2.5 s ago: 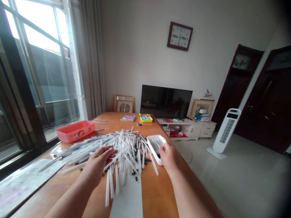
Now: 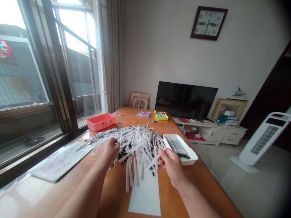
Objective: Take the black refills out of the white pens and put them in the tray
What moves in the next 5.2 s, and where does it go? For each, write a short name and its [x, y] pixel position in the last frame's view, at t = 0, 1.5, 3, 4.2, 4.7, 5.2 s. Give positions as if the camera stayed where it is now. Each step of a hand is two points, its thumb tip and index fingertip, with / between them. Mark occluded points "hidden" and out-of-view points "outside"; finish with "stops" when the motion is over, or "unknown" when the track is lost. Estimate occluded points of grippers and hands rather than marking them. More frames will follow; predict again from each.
white pen barrel: [156, 159] [166, 148] [155, 156] [155, 159] [160, 154] [158, 155]
black pen refill: [116, 144] [141, 150] [146, 155] hidden hidden hidden
small black pen tip: hidden hidden hidden [153, 168] [156, 172] [147, 150]
left hand: [119, 143]/[117, 144] [142, 151]/[143, 152] [143, 148]/[143, 151] [137, 140]/[142, 138] [151, 173]/[158, 177] [148, 152]/[147, 152]
right hand: [161, 149]/[159, 156] [172, 144]/[171, 146] [158, 155]/[158, 156] [153, 158]/[152, 158] [160, 150]/[158, 150] [158, 153]/[156, 153]

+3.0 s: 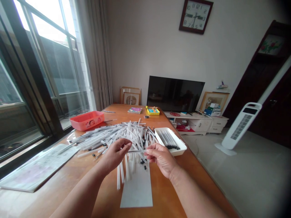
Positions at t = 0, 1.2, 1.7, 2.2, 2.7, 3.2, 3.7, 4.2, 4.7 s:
white pen barrel: [145, 151] [145, 154] [150, 149] [148, 149] [142, 152] stops
small black pen tip: hidden [143, 163] [146, 166] [137, 146] [128, 139] [128, 139] [129, 140] stops
left hand: [132, 144]/[132, 147] [125, 137]/[131, 135] [142, 168]/[149, 170] [137, 147]/[137, 148] [128, 139]/[128, 138] [129, 139]/[129, 138] [129, 140]/[131, 139] [131, 140]/[131, 139] [130, 138]/[131, 136]
right hand: [147, 150]/[148, 150] [143, 153]/[142, 153] [150, 145]/[148, 145] [147, 148]/[146, 148] [143, 156]/[140, 156] [142, 156]/[140, 157] [142, 157]/[140, 157] [142, 156]/[141, 157] [144, 150]/[142, 155]

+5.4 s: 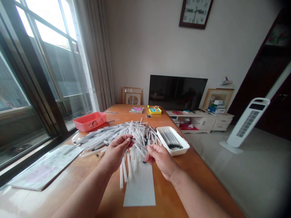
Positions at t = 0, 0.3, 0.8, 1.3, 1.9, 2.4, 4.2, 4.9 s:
white pen barrel: [145, 149] [145, 147] [144, 149] [145, 149] [146, 150] [144, 151] [150, 151] [151, 151]
right hand: [148, 146]/[146, 152] [148, 147]/[148, 151] [147, 146]/[147, 157] [148, 146]/[146, 156] [148, 146]/[145, 157] [147, 148]/[144, 160] [147, 149]/[146, 155] [148, 148]/[147, 153]

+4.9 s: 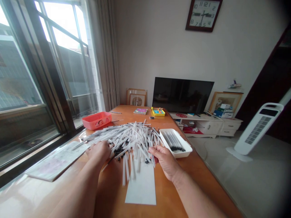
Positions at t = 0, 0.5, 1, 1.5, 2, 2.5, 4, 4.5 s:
white pen barrel: [154, 151] [157, 145] [157, 142] [154, 144] [154, 145] [154, 146] [176, 133] [172, 141]
small black pen tip: hidden [129, 140] [143, 148] [144, 150] [144, 150] [144, 150] hidden hidden
left hand: [109, 149]/[109, 149] [129, 140]/[129, 141] [144, 149]/[143, 151] [147, 151]/[146, 153] [147, 151]/[146, 154] [147, 151]/[146, 154] [134, 138]/[132, 136] [129, 135]/[127, 135]
right hand: [151, 148]/[150, 153] [157, 142]/[157, 145] [158, 141]/[158, 142] [155, 143]/[155, 144] [155, 144]/[154, 145] [155, 143]/[154, 146] [179, 137]/[180, 138] [172, 142]/[173, 142]

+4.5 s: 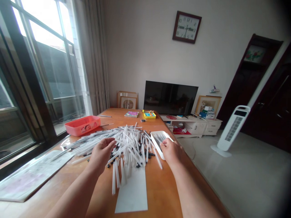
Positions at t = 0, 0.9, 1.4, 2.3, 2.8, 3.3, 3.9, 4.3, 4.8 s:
white pen barrel: [158, 159] [156, 158] [146, 151] stops
left hand: [119, 140]/[117, 140] [115, 156]/[114, 157] [127, 155]/[126, 159] [105, 151]/[106, 151] [102, 153]/[104, 151] [107, 152]/[109, 149] [101, 156]/[102, 157] [93, 179]/[91, 179] [93, 171]/[91, 173]
right hand: [162, 144]/[163, 145] [155, 145]/[154, 146] [145, 151]/[140, 147] [144, 155]/[142, 154] [145, 154]/[144, 153] stops

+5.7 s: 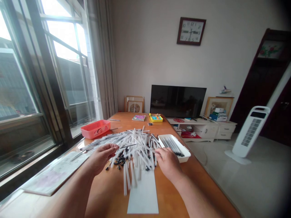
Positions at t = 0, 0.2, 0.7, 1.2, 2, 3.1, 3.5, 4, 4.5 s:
white pen barrel: [155, 151] [154, 151] [154, 151] [152, 153] [144, 158] [147, 160] [150, 160] [150, 159] [146, 161]
black pen refill: [125, 147] [126, 147] [126, 149] [126, 150] [131, 156] hidden hidden hidden hidden
small black pen tip: hidden hidden hidden hidden hidden [144, 173] [144, 173] [144, 170] [133, 147]
left hand: [118, 147]/[118, 148] [118, 148]/[117, 149] [118, 149]/[118, 150] [119, 150]/[117, 152] [125, 154]/[124, 157] [128, 148]/[127, 141] [133, 157]/[133, 157] [143, 170]/[145, 171] [130, 148]/[131, 145]
right hand: [158, 154]/[155, 153] [158, 154]/[154, 152] [157, 155]/[154, 153] [156, 156]/[153, 154] [151, 161]/[149, 160] [149, 163]/[149, 164] [150, 162]/[150, 162] [151, 161]/[150, 161] [148, 165]/[147, 165]

